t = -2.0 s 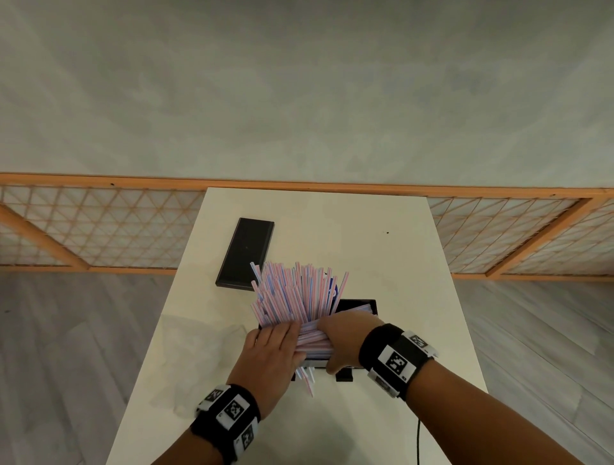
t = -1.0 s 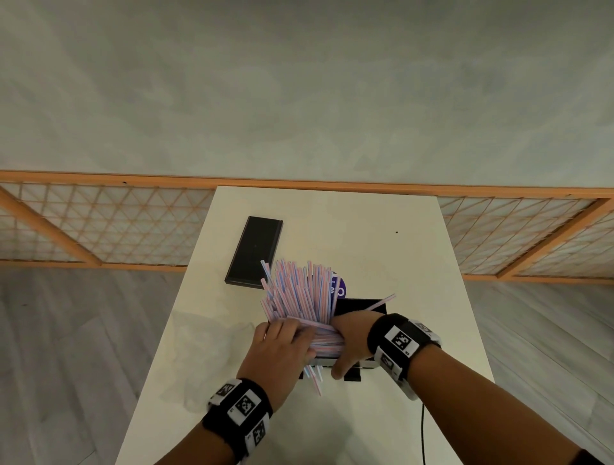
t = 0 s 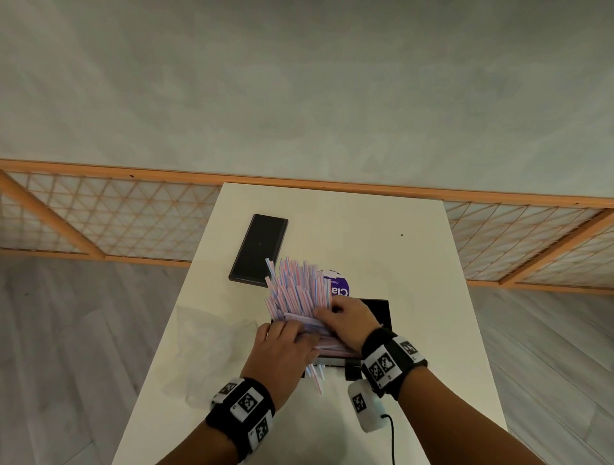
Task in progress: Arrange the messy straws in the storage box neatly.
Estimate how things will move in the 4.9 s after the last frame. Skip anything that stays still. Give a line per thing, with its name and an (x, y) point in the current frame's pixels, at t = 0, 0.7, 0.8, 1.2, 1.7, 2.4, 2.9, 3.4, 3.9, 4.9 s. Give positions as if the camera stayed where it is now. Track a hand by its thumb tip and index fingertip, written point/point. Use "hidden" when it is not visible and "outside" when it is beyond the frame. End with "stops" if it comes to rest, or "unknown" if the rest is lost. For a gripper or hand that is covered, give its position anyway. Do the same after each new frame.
left hand: (315, 353)/(314, 341) (314, 351)/(296, 332) (311, 350)/(288, 331) (302, 351)/(277, 314) (317, 355)/(303, 313) (318, 352)/(302, 326) (316, 353)/(304, 339) (316, 353)/(305, 335) (301, 342)/(286, 312) (309, 351)/(305, 342)
right hand: (316, 309)/(330, 322) (331, 302)/(338, 302) (323, 311)/(330, 309) (316, 313)/(319, 315) (311, 308)/(312, 318) (308, 315)/(321, 324) (313, 304)/(324, 319) (331, 289)/(342, 292) (307, 342)/(330, 326) (335, 370)/(342, 340)

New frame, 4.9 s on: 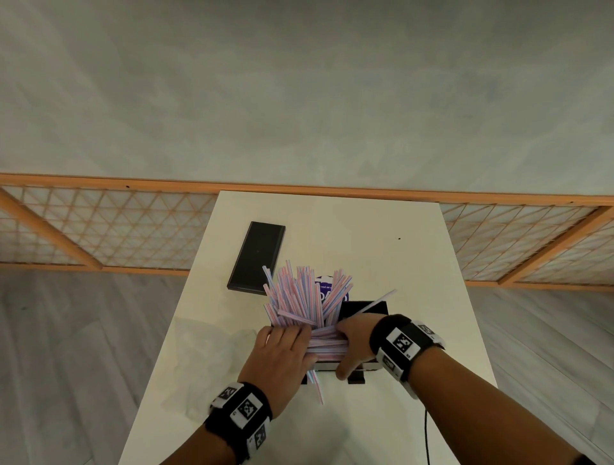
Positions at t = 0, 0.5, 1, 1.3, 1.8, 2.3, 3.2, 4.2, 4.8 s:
bunch of pink and blue striped straws: (315, 318) (313, 321) (318, 322) (316, 323) (321, 327) (323, 324) (319, 326) (326, 329) (327, 331)
left hand: (310, 360)/(305, 351) (311, 363)/(308, 346) (314, 357)/(305, 331) (299, 348)/(291, 329) (304, 341)/(299, 329) (322, 338)/(317, 319) (313, 333)/(308, 320) (298, 335)/(298, 331) (297, 334)/(295, 325)
right hand: (336, 378)/(342, 348) (341, 382)/(341, 347) (352, 355)/(343, 328) (349, 340)/(350, 344) (381, 300)/(384, 291) (359, 290)/(355, 281) (344, 270)/(350, 274) (366, 305)/(376, 315) (390, 309)/(389, 306)

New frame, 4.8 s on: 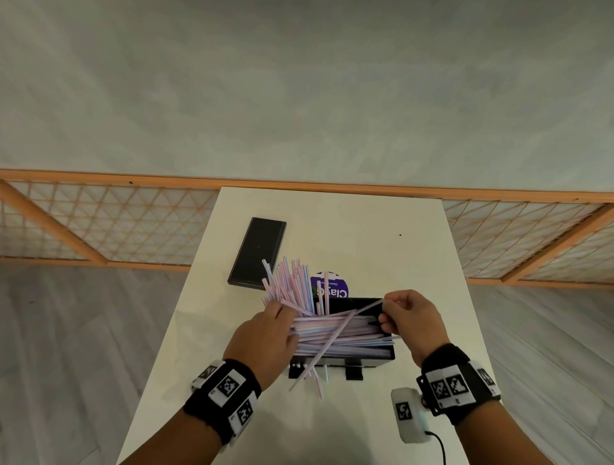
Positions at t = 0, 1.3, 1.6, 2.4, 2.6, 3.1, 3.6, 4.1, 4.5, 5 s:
bunch of pink and blue striped straws: (324, 326) (323, 327) (321, 327) (311, 318) (307, 321) (288, 310) (286, 296) (287, 292) (290, 300) (293, 295)
left hand: (295, 329)/(293, 320) (297, 350)/(298, 344) (289, 343)/(300, 332) (302, 340)/(295, 328) (304, 342)/(296, 330) (278, 320)/(261, 308) (280, 311)/(273, 303) (284, 307)/(276, 312) (278, 298)/(289, 285) (274, 263)/(286, 245)
right hand: (388, 304)/(387, 302) (387, 310)/(391, 311) (366, 290)/(364, 290) (319, 339)/(332, 335) (320, 336)/(327, 330) (286, 315)/(292, 301) (281, 320)/(287, 304) (281, 313)/(280, 305) (282, 295)/(291, 289) (286, 265)/(294, 253)

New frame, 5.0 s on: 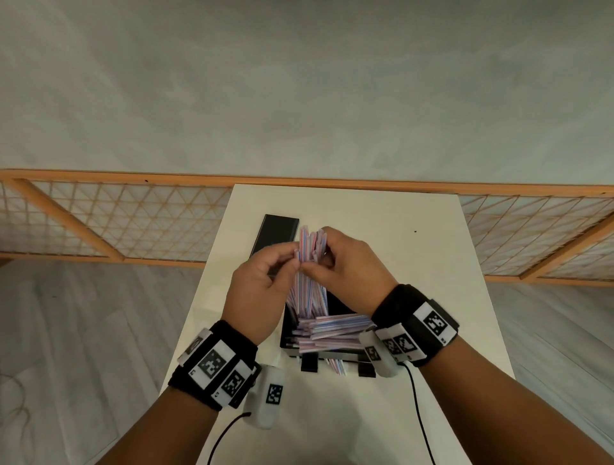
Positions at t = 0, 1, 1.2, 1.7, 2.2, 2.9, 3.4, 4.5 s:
bunch of pink and blue striped straws: (310, 292) (306, 303) (308, 303) (307, 307) (325, 321) (326, 324) (321, 321) (327, 327)
left hand: (291, 260)/(302, 243) (300, 315)/(287, 297) (304, 323)/(295, 301) (303, 326)/(299, 305) (326, 344)/(328, 313) (320, 341)/(318, 307) (321, 339)/(318, 312) (301, 331)/(295, 311)
right hand: (303, 262)/(310, 251) (317, 311)/(314, 306) (328, 314)/(324, 302) (329, 320)/(322, 311) (339, 327)/(338, 326) (347, 346)/(347, 321) (353, 348)/(348, 326) (363, 331)/(356, 318)

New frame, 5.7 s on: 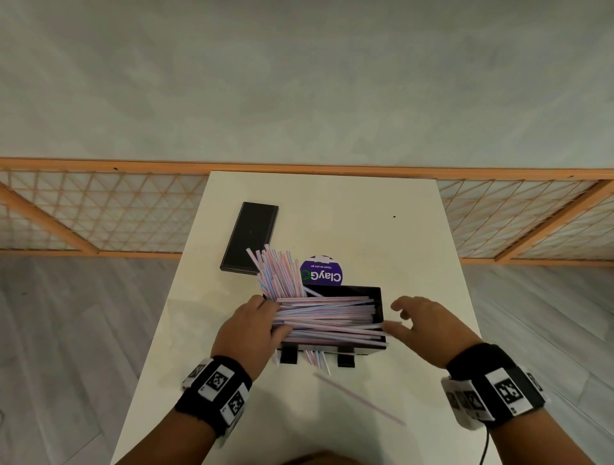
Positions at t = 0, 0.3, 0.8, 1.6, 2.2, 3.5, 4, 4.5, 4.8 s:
bunch of pink and blue striped straws: (321, 318) (322, 317) (316, 314) (297, 313) (285, 301) (277, 291) (305, 305) (316, 298) (319, 303)
left hand: (290, 322)/(280, 309) (288, 322)/(282, 300) (293, 330)/(284, 306) (269, 319)/(272, 314) (271, 286)/(253, 271) (241, 259)/(237, 264) (157, 222)/(158, 228) (271, 248)/(275, 254) (290, 288)/(287, 293)
right hand: (383, 324)/(391, 307) (384, 339)/(385, 327) (356, 328)/(347, 320) (315, 298)/(317, 280) (297, 280)/(307, 286) (296, 300)/(283, 294) (289, 335)/(284, 340) (286, 324)/(284, 312) (300, 349)/(300, 348)

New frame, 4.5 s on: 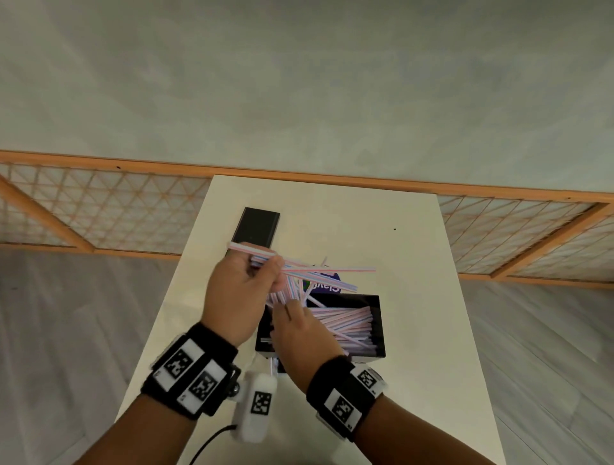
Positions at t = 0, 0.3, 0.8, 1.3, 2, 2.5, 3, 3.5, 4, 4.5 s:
bunch of pink and blue striped straws: (317, 309) (319, 314) (308, 318) (300, 319) (286, 312) (287, 298) (288, 298) (283, 309) (297, 315) (293, 317)
left hand: (275, 256)/(279, 262) (291, 297)/(287, 302) (287, 315)/(287, 316) (284, 319)/(274, 305) (275, 289)/(267, 279) (284, 289)/(287, 276) (280, 294)/(279, 286) (256, 294)/(254, 281) (275, 311)/(266, 302) (289, 332)/(273, 303)
right hand: (285, 333)/(283, 321) (299, 360)/(298, 359) (340, 326)/(329, 291) (329, 321)/(327, 319) (295, 298)/(302, 282) (286, 290)/(286, 291) (290, 270)/(299, 269) (305, 310)/(295, 298) (325, 324)/(326, 306) (316, 326)/(322, 314)

